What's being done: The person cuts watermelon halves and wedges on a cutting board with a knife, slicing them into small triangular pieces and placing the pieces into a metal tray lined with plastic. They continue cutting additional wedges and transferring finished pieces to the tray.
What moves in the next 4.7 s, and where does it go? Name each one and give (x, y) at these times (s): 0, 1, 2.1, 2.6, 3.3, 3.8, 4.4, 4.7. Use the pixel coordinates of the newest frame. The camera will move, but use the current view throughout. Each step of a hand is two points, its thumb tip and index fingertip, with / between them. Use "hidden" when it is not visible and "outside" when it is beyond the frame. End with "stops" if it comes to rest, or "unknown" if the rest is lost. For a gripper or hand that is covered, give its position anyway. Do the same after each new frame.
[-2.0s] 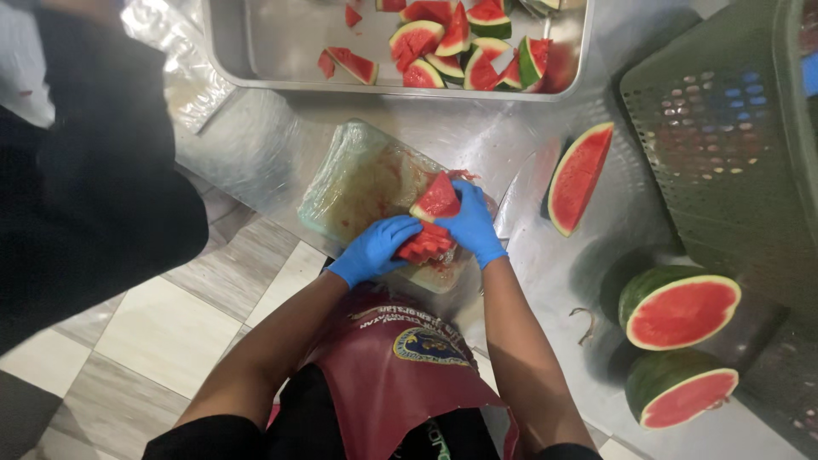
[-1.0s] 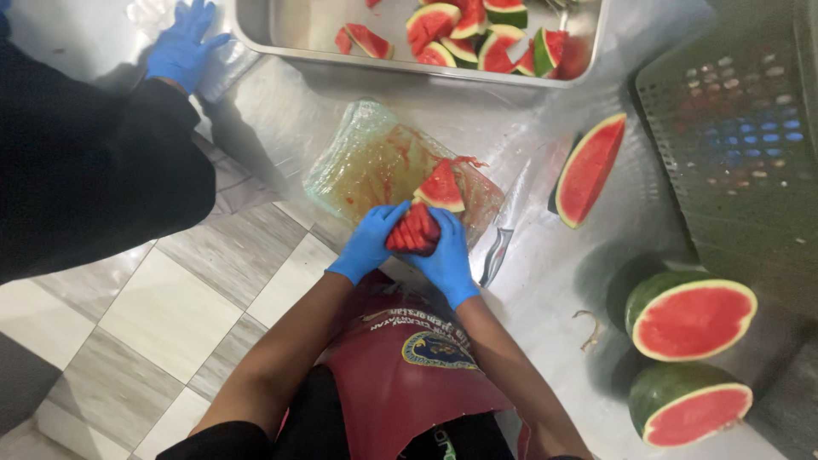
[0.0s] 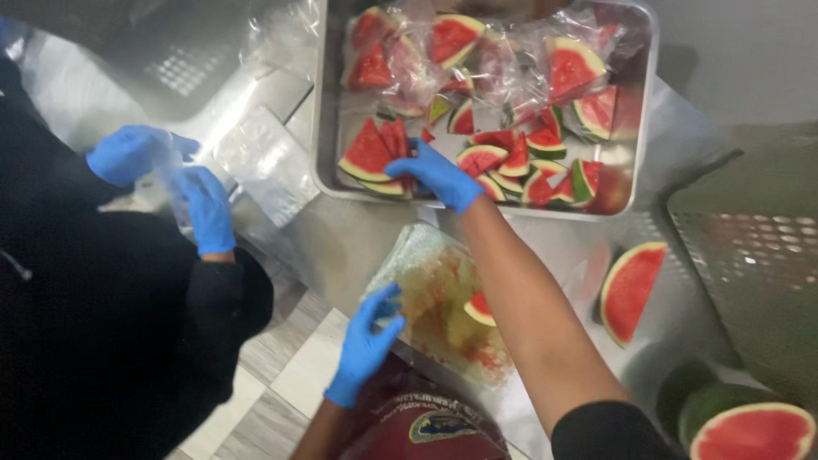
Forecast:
kitchen knife: (562, 331) (562, 331) (562, 331) (583, 339) (551, 411) outside (531, 369) (500, 365)
triangular watermelon slice: (481, 307) (489, 309) (350, 160) (352, 156) (369, 176) stops
long watermelon wedge: (631, 291) (631, 291) (631, 291) (631, 291) (621, 281) (595, 293) (466, 319) (464, 322)
left hand: (403, 322)/(394, 288) (450, 328)/(450, 299) (333, 169)/(329, 158) (354, 180)/(336, 152) (652, 288)/(627, 233) (591, 300)/(612, 253) (449, 333)/(457, 294) (445, 347)/(449, 307)
right hand: (391, 168)/(391, 154) (473, 338)/(511, 312) (472, 342)/(498, 318) (536, 392)/(556, 383) (527, 451)/(543, 431) outside (539, 413)/(539, 393) (520, 412)/(524, 387)

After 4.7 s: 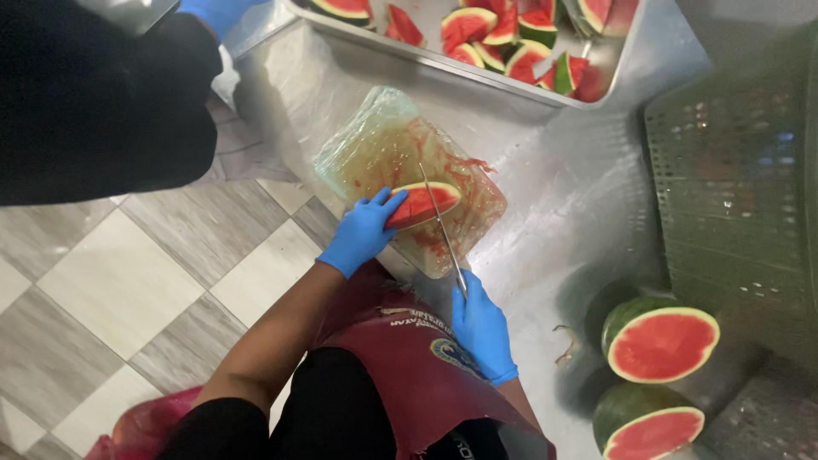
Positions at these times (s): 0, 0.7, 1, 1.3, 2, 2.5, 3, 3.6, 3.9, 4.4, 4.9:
kitchen knife: (444, 233) (448, 235) (443, 220) (434, 195) (509, 263) (485, 237) (471, 232) (470, 223) (470, 215) (486, 260) (526, 309)
long watermelon wedge: (417, 206) (425, 202) (426, 201) (409, 203) (383, 201) stops
pointed watermelon end piece: hidden hidden hidden (467, 192) (467, 181) (463, 209) (463, 211) (466, 215) (468, 214) (474, 205) (492, 207)
left hand: (393, 233)/(404, 191) (395, 226)/(410, 193) (393, 224)/(412, 193) (397, 228)/(406, 187) (474, 189)/(485, 153) (463, 208)/(460, 179) (462, 207)/(459, 182) (460, 215)/(460, 187) (464, 215)/(463, 187) (478, 230)/(464, 171) (500, 220)/(504, 180)
right hand: (455, 290)/(463, 270) (461, 293)/(470, 277) (454, 267)/(461, 263) (440, 238)/(450, 235) (485, 308)/(490, 292) (474, 281)/(487, 260) (464, 280)/(477, 258) (462, 275)/(475, 255) (458, 267)/(466, 259) (475, 298)/(480, 294) (498, 337)/(499, 330)

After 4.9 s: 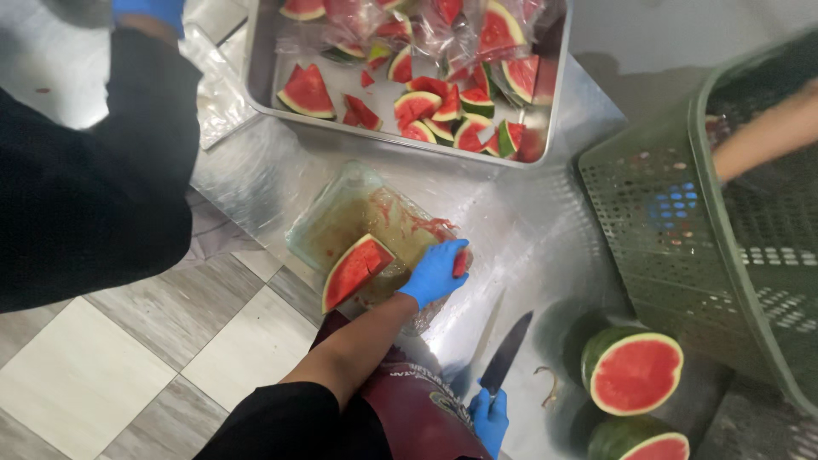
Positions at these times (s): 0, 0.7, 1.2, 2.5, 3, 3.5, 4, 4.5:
kitchen knife: (505, 358) (500, 360) (489, 343) (405, 294) (401, 297) (383, 279) (466, 316) (446, 315)
long watermelon wedge: (355, 271) (355, 271) (357, 270) (377, 271) (381, 273) (384, 272) (341, 264) (341, 264)
pointed watermelon end piece: (460, 261) (389, 103) hidden hidden hidden hidden hidden hidden
pointed watermelon end piece: hidden hidden hidden hidden hidden hidden (403, 260) (414, 279)
left hand: (468, 274)/(466, 237) (427, 102)/(395, 58) (350, 276)/(325, 229) (364, 300)/(355, 265) (359, 305)/(357, 275) (367, 311)/(358, 275) (389, 280)/(395, 235) (414, 290)/(406, 253)
right hand: (483, 389)/(483, 381) (481, 387)/(482, 378) (471, 379)/(468, 374) (430, 336)/(446, 336) (424, 336)/(438, 336) (402, 310)/(414, 309) (460, 358)/(459, 363) (445, 354)/(452, 335)

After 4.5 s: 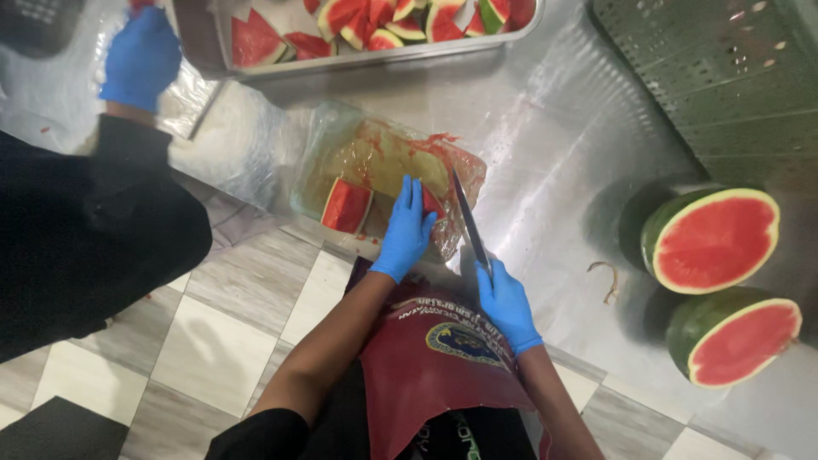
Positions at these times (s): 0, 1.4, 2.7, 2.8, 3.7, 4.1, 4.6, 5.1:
kitchen knife: (472, 230) (450, 223) (442, 211) (450, 219) (527, 247) (521, 249) (503, 260) (466, 232)
pointed watermelon end piece: (431, 202) (431, 199) (439, 198) (431, 200) (437, 193) (364, 47) outside hidden
left hand: (434, 213)/(414, 178) (437, 216)/(420, 190) (429, 217)/(414, 188) (431, 219)/(412, 187) (457, 201)/(439, 183) (386, 42)/(356, 37) outside (361, 233)/(334, 183)
right hand: (479, 270)/(484, 249) (465, 267)/(469, 245) (456, 246)/(462, 239) (466, 256)/(471, 245) (517, 288)/(510, 293) (505, 277)/(499, 280) (481, 277)/(477, 285) (475, 277)/(479, 264)

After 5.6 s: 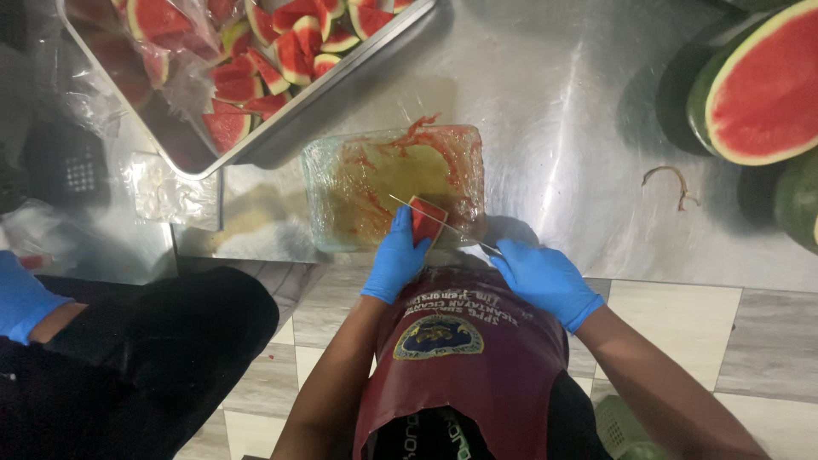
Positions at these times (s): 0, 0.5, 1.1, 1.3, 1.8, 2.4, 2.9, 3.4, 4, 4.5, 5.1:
kitchen knife: (450, 227) (444, 230) (439, 224) (434, 221) (422, 210) (431, 234) (430, 232) (415, 217) (430, 242) (438, 242) (414, 220)
left hand: (428, 239)/(407, 204) (427, 239)/(404, 205) (430, 245)/(403, 213) (431, 247)/(406, 214) (427, 245)/(398, 217) (425, 241)/(404, 218) (430, 245)/(403, 220) (431, 245)/(405, 217) (427, 243)/(407, 230) (432, 238)/(411, 229) (433, 244)/(406, 224)
right hand: (497, 260)/(504, 248) (491, 263)/(503, 254) (480, 253)/(491, 243) (475, 243)/(481, 231) (461, 235)/(474, 230) (479, 259)/(495, 254) (472, 256)/(488, 249) (456, 233)/(460, 228) (479, 268)/(496, 259) (484, 270)/(501, 262) (464, 246)/(464, 235)

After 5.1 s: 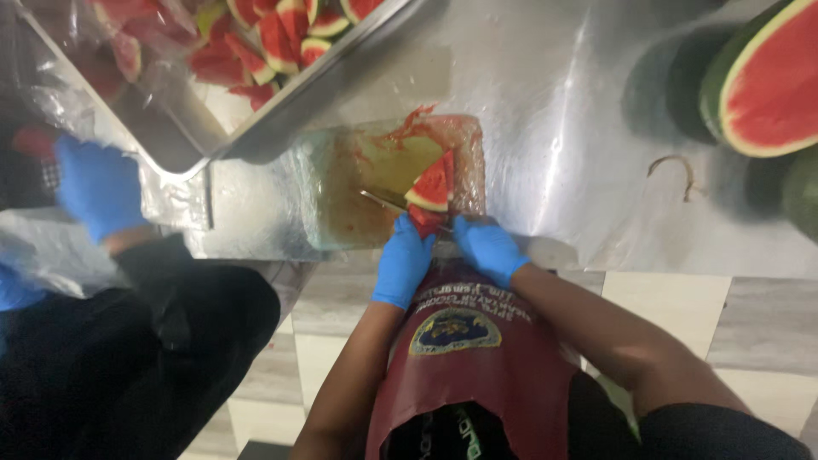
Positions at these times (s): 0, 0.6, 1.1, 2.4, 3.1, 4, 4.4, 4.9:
kitchen knife: (412, 211) (426, 232) (432, 234) (412, 212) (431, 220) (434, 242) stops
right hand: (464, 236)/(464, 225) (473, 259)/(488, 248) (478, 261)/(495, 253) (465, 233)/(466, 223) (478, 254)/(491, 243) (481, 268)/(498, 260) stops

